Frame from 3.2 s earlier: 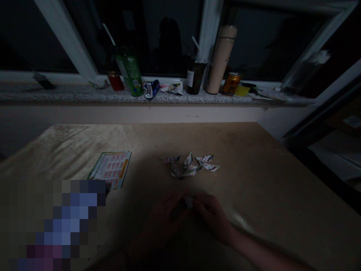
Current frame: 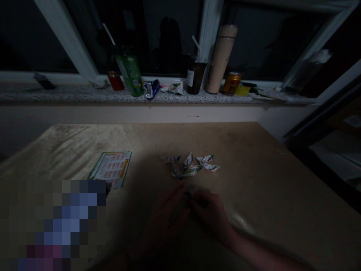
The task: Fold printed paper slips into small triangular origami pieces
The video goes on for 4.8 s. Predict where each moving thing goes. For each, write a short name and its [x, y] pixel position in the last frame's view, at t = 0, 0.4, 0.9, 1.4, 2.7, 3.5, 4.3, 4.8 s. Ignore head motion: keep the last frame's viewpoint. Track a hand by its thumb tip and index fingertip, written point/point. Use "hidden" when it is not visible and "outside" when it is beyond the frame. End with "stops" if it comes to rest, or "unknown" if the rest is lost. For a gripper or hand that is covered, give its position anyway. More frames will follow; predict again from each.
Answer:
printed paper origami boat: [190, 192] [184, 193] [182, 194] [186, 200] [184, 196] [181, 196] [183, 196] [186, 202]
left hand: [183, 209]/[186, 188] [182, 201]/[183, 184] [183, 201]/[184, 190] [185, 209]/[188, 193] [183, 201]/[189, 202] [185, 203]/[185, 206] [186, 205]/[186, 209] [190, 208]/[191, 219]
right hand: [190, 201]/[190, 207] [191, 207]/[184, 191] [190, 210]/[183, 195] [188, 209]/[184, 198] [191, 206]/[184, 195] [188, 210]/[181, 198] [192, 199]/[188, 184] [190, 198]/[192, 209]

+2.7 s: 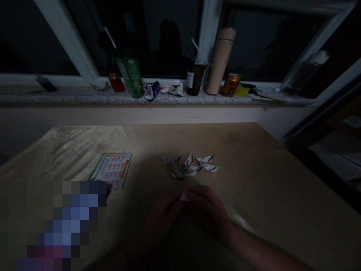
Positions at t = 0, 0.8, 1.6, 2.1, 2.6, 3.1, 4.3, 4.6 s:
printed paper origami boat: [184, 196] [181, 196] [183, 197] [186, 203] [185, 205] [181, 198] [184, 208] [180, 191]
left hand: [184, 201]/[190, 202] [185, 204]/[186, 206] [187, 206]/[186, 210] [190, 209]/[191, 219] [190, 210]/[190, 224] [187, 203]/[184, 221] [179, 202]/[184, 198] [172, 195]/[174, 192]
right hand: [192, 207]/[184, 195] [189, 210]/[181, 199] [192, 200]/[188, 185] [190, 198]/[193, 209] [185, 197]/[190, 214] [181, 193]/[186, 211] [179, 193]/[181, 211] [177, 200]/[186, 212]

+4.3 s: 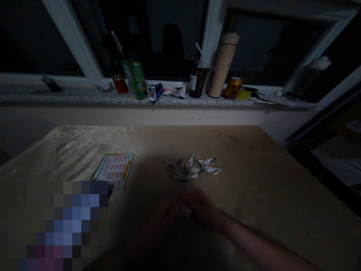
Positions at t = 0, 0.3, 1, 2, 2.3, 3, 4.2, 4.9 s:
printed paper origami boat: [186, 210] [182, 193] [181, 192] [181, 201] [180, 201] [182, 206] [183, 196] [182, 193]
left hand: [181, 204]/[186, 201] [174, 196]/[176, 194] [172, 194]/[174, 191] [184, 203]/[187, 207] [188, 207]/[185, 219] [178, 196]/[180, 199] [174, 194]/[180, 192] [169, 191]/[174, 189]
right hand: [181, 195]/[182, 214] [179, 202]/[187, 215] [179, 201]/[180, 212] [184, 195]/[187, 208] [184, 196]/[187, 206] [183, 196]/[184, 204] [191, 188]/[192, 196] [195, 187]/[196, 195]

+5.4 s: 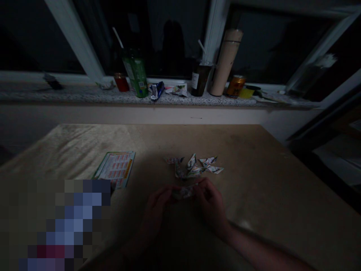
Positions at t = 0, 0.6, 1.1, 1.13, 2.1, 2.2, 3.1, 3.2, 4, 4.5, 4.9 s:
printed paper origami boat: [183, 193] [182, 192] [183, 193] [183, 193] [183, 197] [183, 198] [185, 201] [185, 201] [182, 201] [183, 201] [181, 200]
left hand: [172, 189]/[179, 189] [183, 194]/[176, 190] [183, 194]/[178, 190] [183, 195]/[177, 189] [185, 196]/[182, 190] [186, 198]/[184, 200] [183, 195]/[182, 212] [182, 194]/[181, 215] [185, 198]/[183, 208] [180, 193]/[178, 220] [188, 201]/[184, 218]
right hand: [196, 186]/[199, 194] [194, 187]/[196, 194] [186, 193]/[186, 203] [186, 193]/[185, 203] [188, 193]/[187, 206] [188, 194]/[187, 207] [193, 186]/[194, 203] [192, 187]/[195, 205] [187, 196]/[186, 210] [187, 194]/[186, 206] [188, 196]/[185, 209]

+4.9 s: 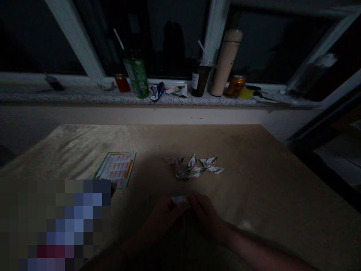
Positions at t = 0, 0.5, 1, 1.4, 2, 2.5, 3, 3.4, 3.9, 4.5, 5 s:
printed paper origami boat: [181, 200] [183, 196] [184, 195] [183, 194] [185, 193] [182, 193] [184, 195] [182, 194] [181, 193] [182, 189] [182, 186]
left hand: [188, 201]/[184, 218] [184, 196]/[181, 218] [181, 193]/[178, 214] [181, 191]/[178, 214] [171, 189]/[178, 191] [168, 185]/[182, 191] [170, 186]/[182, 188] [169, 184]/[178, 191] [168, 184]/[176, 187] [170, 187]/[174, 183] [171, 187]/[173, 184]
right hand: [189, 195]/[186, 209] [186, 194]/[185, 211] [188, 192]/[194, 210] [195, 187]/[195, 204] [200, 184]/[196, 197] [197, 186]/[184, 188] [196, 184]/[191, 190] [196, 184]/[192, 191] [193, 187]/[189, 188] [193, 187]/[189, 189] [191, 183]/[194, 184]

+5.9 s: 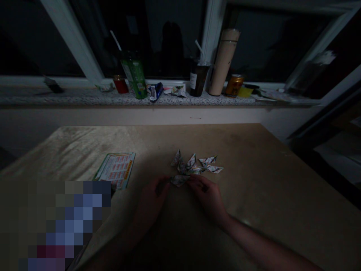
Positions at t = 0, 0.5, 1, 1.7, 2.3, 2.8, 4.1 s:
left hand: [169, 183]/[170, 178] [168, 184]/[170, 177] [168, 184]/[170, 177] [168, 185]/[171, 178] [166, 185]/[169, 178] [167, 184]/[169, 188] [159, 215]/[165, 194]
right hand: [190, 184]/[188, 178] [189, 184]/[187, 179] [190, 184]/[190, 180] [193, 181]/[192, 181] [195, 180]/[194, 180] [194, 181]/[193, 180] [175, 221]/[160, 210]

